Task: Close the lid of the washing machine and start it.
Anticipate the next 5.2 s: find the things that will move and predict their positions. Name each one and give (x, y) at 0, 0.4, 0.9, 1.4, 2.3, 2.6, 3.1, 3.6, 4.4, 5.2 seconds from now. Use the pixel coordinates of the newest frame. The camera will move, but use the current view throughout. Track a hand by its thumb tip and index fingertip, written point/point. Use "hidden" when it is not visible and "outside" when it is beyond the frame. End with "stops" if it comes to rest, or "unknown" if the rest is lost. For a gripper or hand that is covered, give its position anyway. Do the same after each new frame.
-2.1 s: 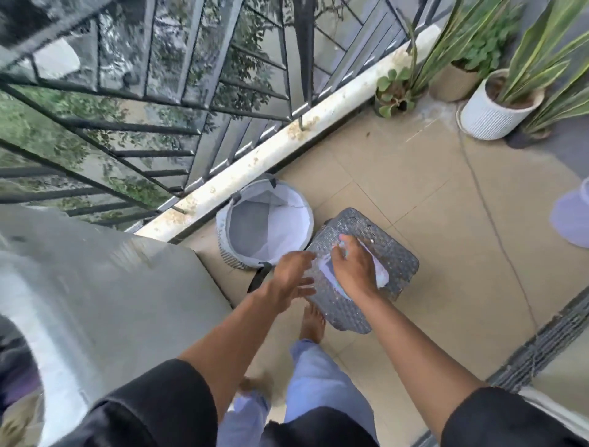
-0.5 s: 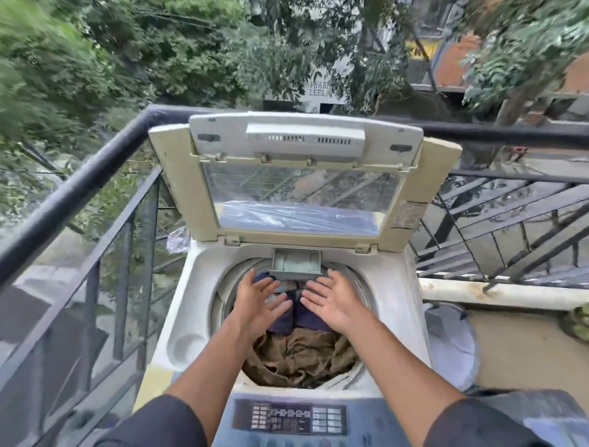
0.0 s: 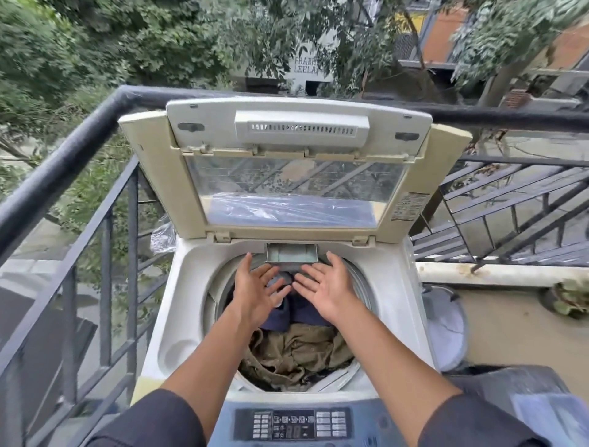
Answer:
washing machine lid with glass window: (293, 180) (293, 180) (293, 180) (296, 182) (291, 187) (291, 211) (296, 285) (294, 303) (289, 304) (289, 304)
left hand: (254, 255)/(274, 265) (251, 242)/(271, 252) (268, 241)/(280, 251) (291, 128)/(291, 105) (301, 144)/(266, 148) (302, 205)/(266, 200) (301, 381)/(272, 352) (285, 415)/(274, 393) (300, 396)/(322, 396) (311, 402)/(335, 418)
right hand: (323, 254)/(309, 266) (323, 244)/(309, 253) (317, 240)/(308, 245) (327, 136)/(324, 119) (334, 136)/(344, 145) (334, 196)/(339, 192) (320, 372)/(320, 351) (348, 407)/(308, 381) (374, 445)/(367, 421) outside/(394, 426)

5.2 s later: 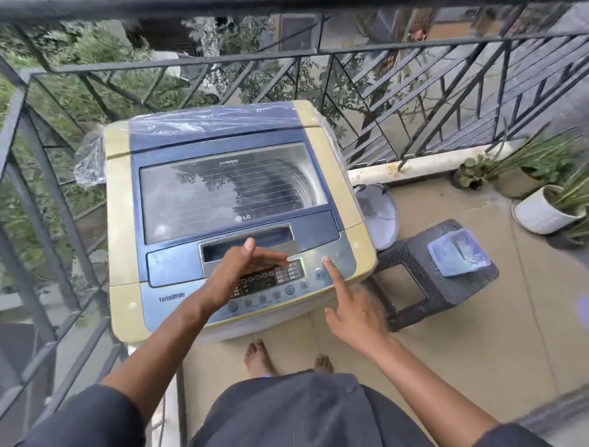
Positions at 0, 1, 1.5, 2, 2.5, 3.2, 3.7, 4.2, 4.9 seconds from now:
left hand: (258, 236)/(286, 259) (252, 235)/(284, 260) (244, 234)/(280, 256) (251, 230)/(284, 257) (257, 230)/(286, 258) (249, 226)/(283, 255) stops
right hand: (327, 308)/(332, 256) (333, 310)/(331, 259) (293, 319)/(285, 272) (280, 328)/(260, 286) (272, 336)/(250, 293) (278, 331)/(249, 293) (288, 331)/(265, 286) (312, 324)/(297, 279) (330, 319)/(325, 272)

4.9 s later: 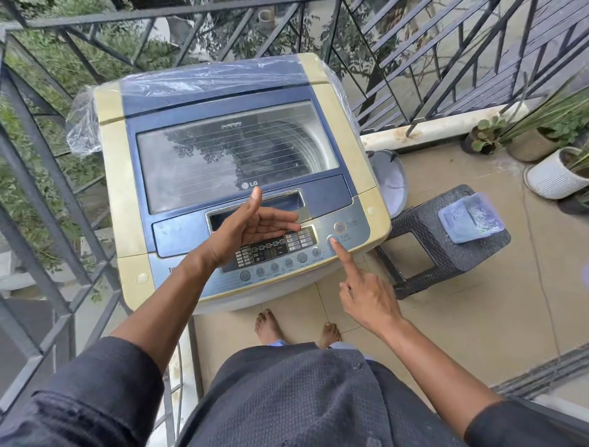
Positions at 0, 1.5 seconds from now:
left hand: (257, 190)/(293, 220) (255, 189)/(269, 204)
right hand: (344, 285)/(338, 237) (306, 196)/(304, 195)

